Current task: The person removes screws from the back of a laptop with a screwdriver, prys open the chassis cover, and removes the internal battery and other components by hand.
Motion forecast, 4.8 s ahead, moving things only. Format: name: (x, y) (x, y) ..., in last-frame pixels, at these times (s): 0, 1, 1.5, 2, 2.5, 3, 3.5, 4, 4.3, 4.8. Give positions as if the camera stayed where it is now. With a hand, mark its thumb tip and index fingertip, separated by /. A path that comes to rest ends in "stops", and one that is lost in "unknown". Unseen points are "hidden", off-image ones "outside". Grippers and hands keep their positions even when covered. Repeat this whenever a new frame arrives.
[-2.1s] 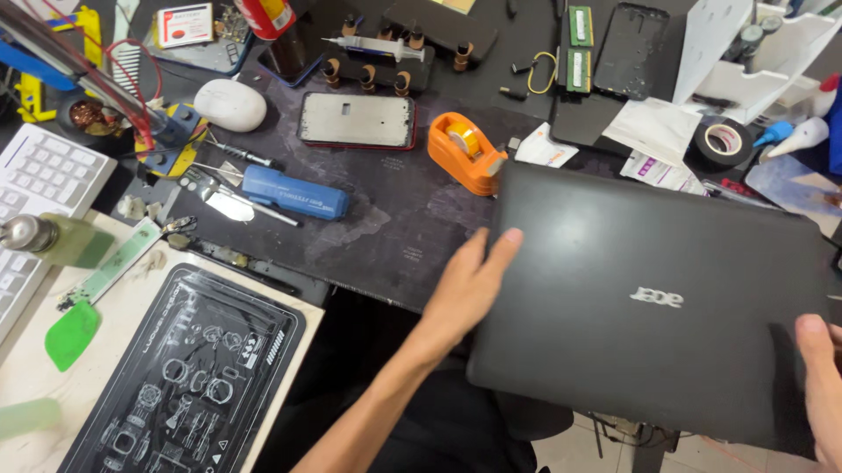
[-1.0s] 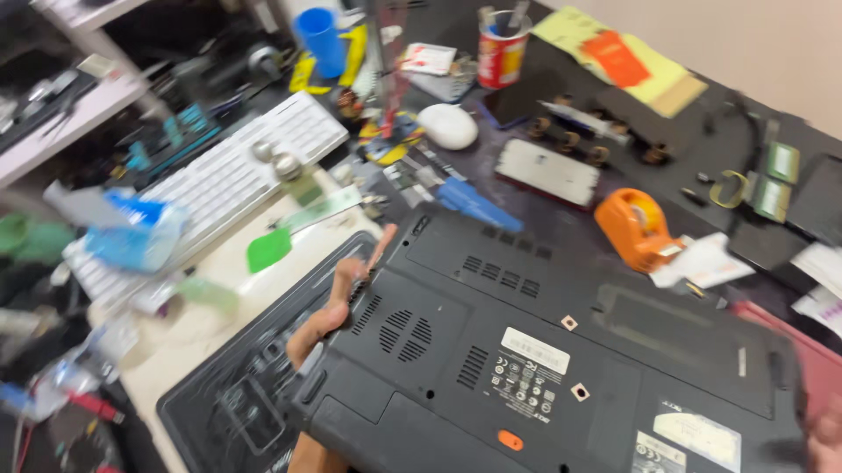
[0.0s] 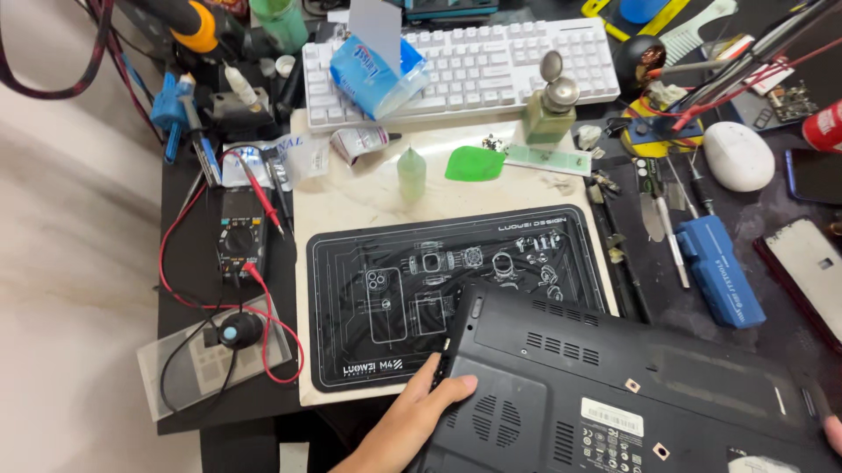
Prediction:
black Acer laptop: (618, 418) (479, 319) (466, 297) (469, 294) (466, 298) (471, 298) (468, 288) stops
small pale green squeeze bottle: (412, 175) (412, 175) (412, 175) (412, 175) (412, 175) (412, 175) (412, 175) (476, 154) (622, 124) (633, 87)
left hand: (470, 377)/(443, 361) (349, 314)/(328, 275) (343, 304)/(308, 261) (365, 275)/(312, 237) (367, 261)/(318, 244) (372, 209)/(327, 179) (404, 185)/(391, 156) (507, 171)/(496, 136) (650, 138)/(642, 100) (644, 101)/(633, 77)
right hand: (804, 432)/(784, 417) (609, 280)/(604, 258) (585, 275)/(609, 210) (549, 284)/(592, 194) (559, 277)/(602, 194) (564, 293)/(595, 202) (587, 298)/(611, 228) (629, 297)/(617, 251) (624, 297)/(611, 251) (623, 293)/(606, 252)

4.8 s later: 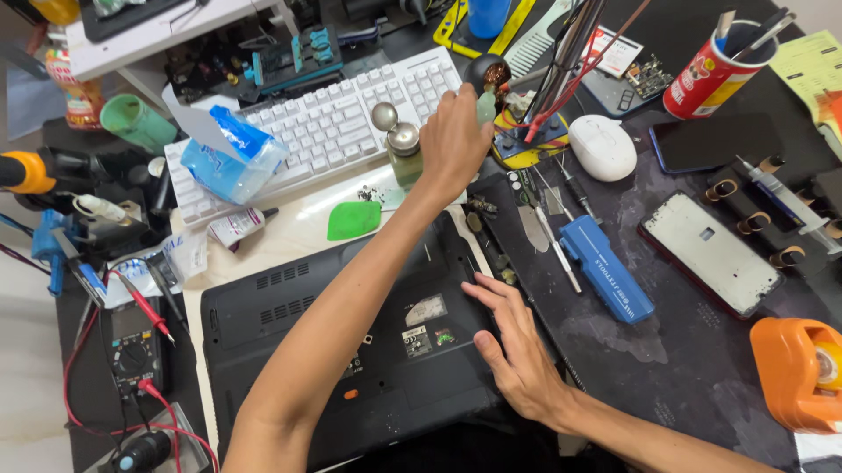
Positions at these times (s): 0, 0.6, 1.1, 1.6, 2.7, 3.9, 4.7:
small pale green squeeze bottle: (487, 108) (476, 119) (467, 127) stops
blue electric screwdriver tool: (605, 268) (605, 268) (605, 268) (585, 257) (654, 399) (665, 397) (685, 388)
left hand: (488, 124)/(470, 104) (468, 165)/(465, 99) (478, 232)/(496, 207) (496, 258)/(512, 227) (564, 332)/(561, 318) (548, 349)/(538, 342) (546, 280)/(545, 290)
right hand: (479, 332)/(470, 286) (476, 335)/(469, 289) (474, 345)/(470, 304) (565, 274)/(588, 235) (657, 430)/(644, 390) (670, 438)/(652, 393) (687, 412)/(669, 379)

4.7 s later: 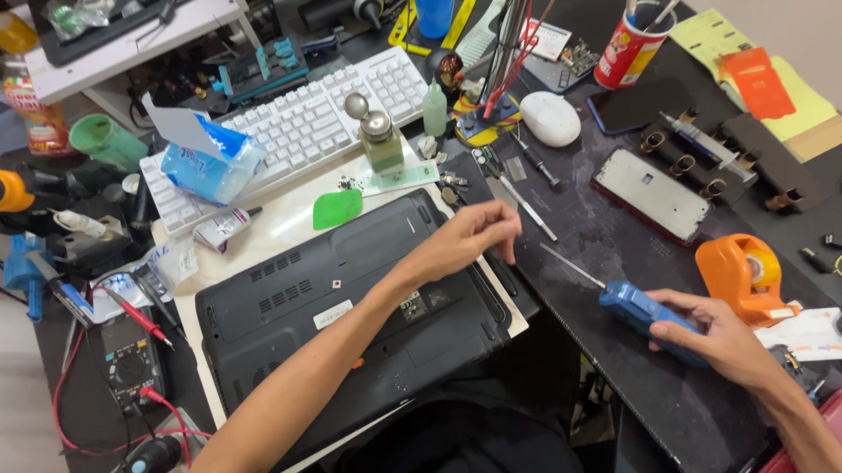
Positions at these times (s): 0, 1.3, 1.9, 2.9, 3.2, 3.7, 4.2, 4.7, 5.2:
black Acer laptop: (347, 323) (347, 323) (347, 323) (333, 339) (332, 336) (338, 321) (343, 330) (330, 337) (316, 332)
blue electric screwdriver tool: (650, 317) (650, 283) (638, 263) (645, 292) stops
left hand: (514, 226)/(515, 236) (448, 220)/(419, 229) (320, 267)/(299, 240) (348, 242)/(323, 230) (346, 236)/(326, 227) (288, 209)/(288, 220) (330, 228)/(314, 226) (352, 245)/(324, 223) (438, 297)/(441, 240)
right hand: (652, 331)/(634, 308) (646, 302)/(652, 263) (619, 286)/(637, 241) (471, 379)/(469, 326) (472, 382)/(474, 338) (454, 423)/(458, 406) (473, 387)/(466, 360) (472, 381)/(461, 331) (505, 423)/(500, 363)

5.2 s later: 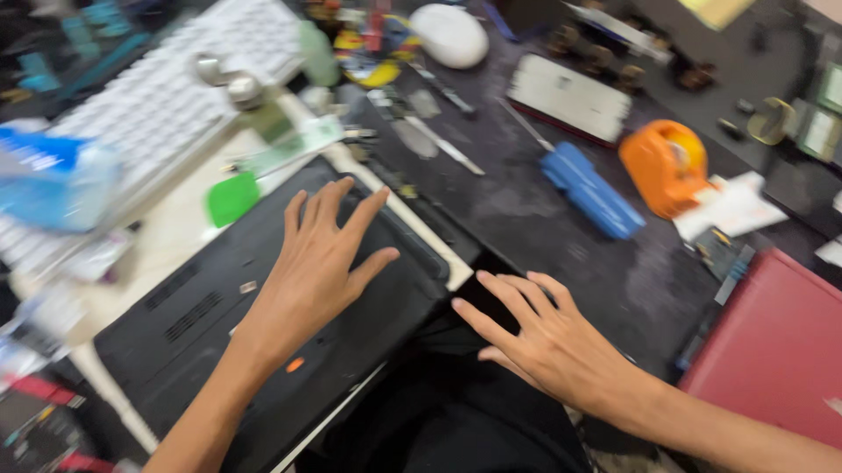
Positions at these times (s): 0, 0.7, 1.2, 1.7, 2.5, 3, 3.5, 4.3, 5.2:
slim black and blue screwdriver: (710, 313) (710, 313) (710, 313) (710, 313) (712, 295) (629, 269) (326, 99) (289, 59) (291, 58)
left hand: (390, 256)/(378, 194) (570, 357)/(598, 333) (562, 357)/(603, 329) (618, 364)/(677, 343) (694, 369)/(707, 358) (578, 333)/(596, 331) (245, 174)/(247, 167) (225, 157)/(252, 168) (263, 169)/(255, 147)
right hand: (488, 359)/(470, 304) (613, 422)/(633, 360) (609, 417)/(649, 363) (629, 412)/(659, 376) (738, 374)/(749, 367) (654, 297)/(647, 267) (297, 142)/(292, 131) (272, 65)/(268, 64) (282, 58)/(279, 54)

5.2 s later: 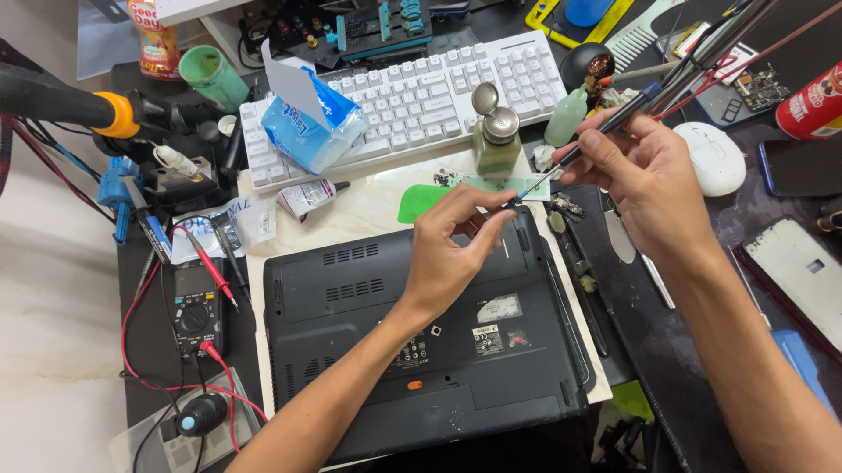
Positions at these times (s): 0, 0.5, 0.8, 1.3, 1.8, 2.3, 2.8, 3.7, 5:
slim black and blue screwdriver: (592, 135) (591, 139) (585, 139) (588, 143) (586, 148) (581, 153) (581, 150) (614, 134) (583, 150)
left hand: (510, 217)/(516, 196) (506, 215)/(508, 192) (501, 214)/(508, 196) (504, 214)/(505, 200) (516, 226)/(515, 197) (506, 218)/(505, 199) (499, 212)/(504, 197) (453, 175)/(451, 175) (523, 224)/(524, 196)
right hand: (591, 135)/(586, 128) (599, 135)/(588, 125) (603, 136)/(589, 117) (597, 136)/(592, 128) (563, 166)/(573, 146) (552, 175)/(564, 155) (555, 169)/(565, 155) (598, 135)/(614, 123) (572, 157)/(579, 144)

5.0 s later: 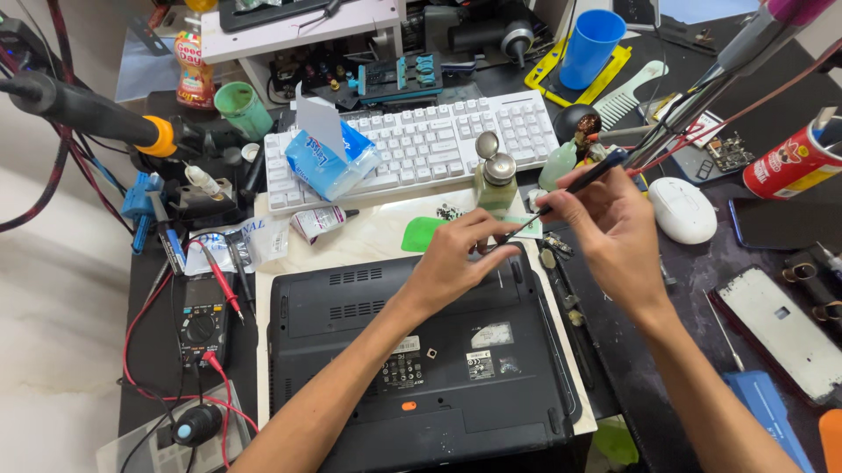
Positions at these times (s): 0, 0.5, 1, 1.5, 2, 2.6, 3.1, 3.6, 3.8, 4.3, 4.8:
slim black and blue screwdriver: (568, 189) (569, 194) (569, 192) (569, 191) (575, 189) (573, 192) (568, 195) (574, 192) (581, 189) stops
left hand: (515, 252)/(517, 227) (498, 231)/(498, 217) (489, 222)/(487, 218) (484, 237)/(488, 232) (484, 221)/(478, 221) (500, 232)/(489, 227) (489, 224)/(487, 223) (462, 207)/(462, 208) (443, 206)/(445, 206) (447, 219)/(460, 213) (455, 219)/(465, 213)
right hand: (558, 194)/(565, 184) (553, 198)/(560, 189) (553, 197)/(558, 190) (549, 199)/(555, 191) (558, 195)/(566, 186) (553, 199)/(559, 190) (545, 205)/(552, 196) (558, 195)/(568, 186) (569, 188)/(581, 179) stops

